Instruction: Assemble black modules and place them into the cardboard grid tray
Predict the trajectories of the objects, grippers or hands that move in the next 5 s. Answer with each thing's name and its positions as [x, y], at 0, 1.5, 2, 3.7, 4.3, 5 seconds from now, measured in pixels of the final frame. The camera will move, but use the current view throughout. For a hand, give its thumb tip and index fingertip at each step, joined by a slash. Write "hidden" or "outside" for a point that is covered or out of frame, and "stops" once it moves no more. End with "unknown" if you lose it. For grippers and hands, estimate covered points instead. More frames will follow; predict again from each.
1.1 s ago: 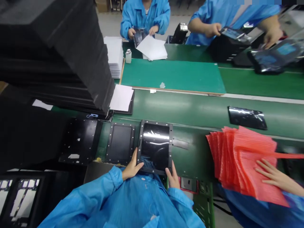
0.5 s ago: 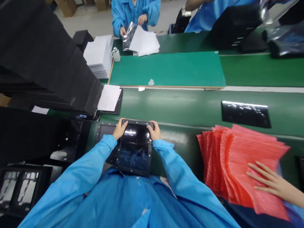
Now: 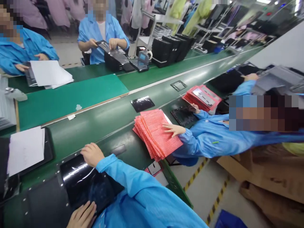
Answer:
black studded cover plate: [44, 204] [52, 224] [87, 191] [85, 179] hidden hidden
black studded cover plate with label marks: outside outside outside outside [83, 184] [82, 188]
black studded fixture block: [85, 184] [98, 174] stops
thin metal pry tool: [119, 150] [119, 150] [119, 150] [119, 150] [114, 151] [102, 163]
left hand: [91, 218]/[96, 210] outside/[69, 217] [100, 222]/[101, 209] outside [67, 190]/[54, 184] [64, 191]/[51, 187]
right hand: [81, 157]/[78, 155] [77, 209]/[77, 196] [95, 173]/[95, 171] outside/[70, 224] [112, 158]/[113, 144] [107, 173]/[103, 165]

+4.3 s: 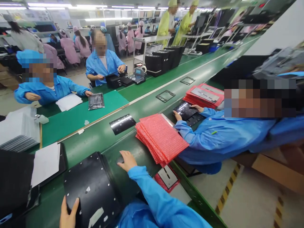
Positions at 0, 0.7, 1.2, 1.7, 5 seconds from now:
black studded cover plate with label marks: [91, 193] [91, 195] [84, 200] hidden [62, 221]
black studded fixture block: [106, 184] [106, 184] [106, 184] [96, 198] outside
thin metal pry tool: [120, 160] [108, 171] [115, 169] [126, 162] [126, 162]
left hand: [77, 196]/[67, 193] [74, 197]/[65, 196] [103, 199]/[87, 184] [76, 213]/[71, 203] unknown
right hand: [117, 166]/[118, 152] [113, 181]/[109, 173] [117, 171]/[114, 168] [105, 186]/[110, 169] unknown

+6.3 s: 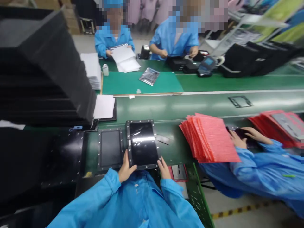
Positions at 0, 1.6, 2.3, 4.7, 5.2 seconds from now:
black studded cover plate with label marks: [110, 149] [110, 149] [113, 149] [145, 144] [145, 144]
plain black studded cover plate: [66, 155] [66, 155] [66, 155] [66, 155] [80, 157]
left hand: [135, 164]/[127, 149] [139, 166]/[143, 166] [111, 155]/[110, 149] [59, 149]/[54, 150] [66, 163]/[63, 160]
right hand: [158, 161]/[157, 154] [143, 127]/[138, 125] [147, 150]/[142, 141] [120, 148]/[117, 140] unknown

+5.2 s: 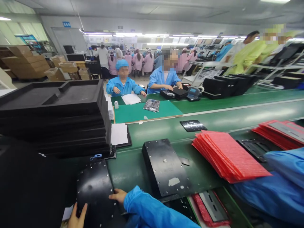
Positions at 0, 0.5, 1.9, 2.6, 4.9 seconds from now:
plain black studded cover plate: [96, 193] [108, 191] [167, 167] [168, 169] [145, 173]
black studded fixture block: [159, 171] [159, 171] hidden hidden [163, 164]
thin metal pry tool: [185, 161] [185, 161] [185, 161] [178, 164] hidden
left hand: [84, 201]/[78, 200] [94, 194]/[96, 191] [175, 171]/[164, 158] [184, 174]/[168, 157] [141, 164]/[141, 163]

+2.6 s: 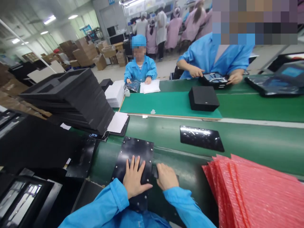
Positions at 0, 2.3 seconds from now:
plain black studded cover plate: [133, 170] [117, 162]
left hand: [150, 183]/[144, 159] [116, 153]/[122, 153]
right hand: [159, 173]/[156, 168] [135, 156]/[142, 153]

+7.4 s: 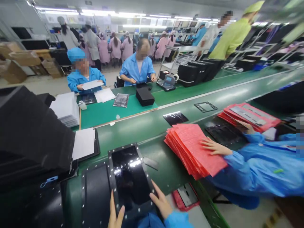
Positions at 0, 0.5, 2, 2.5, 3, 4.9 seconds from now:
plain black studded cover plate: [96, 193] [96, 193] [96, 193] [101, 181] [109, 175] [129, 171]
black studded fixture block: [131, 181] [131, 169] [128, 170] stops
glossy black screen module: [131, 177] [125, 171] [129, 168] [129, 168] [129, 168] hidden
left hand: [119, 202]/[110, 190] [111, 148]/[108, 148] [126, 199]/[131, 190] [98, 185]/[91, 181] [107, 201]/[104, 186] [68, 215]/[73, 205]
right hand: [150, 192]/[147, 178] [131, 145]/[129, 140] [128, 152]/[123, 146] [136, 210]/[133, 192] [121, 193]/[117, 183] [85, 210]/[90, 194]

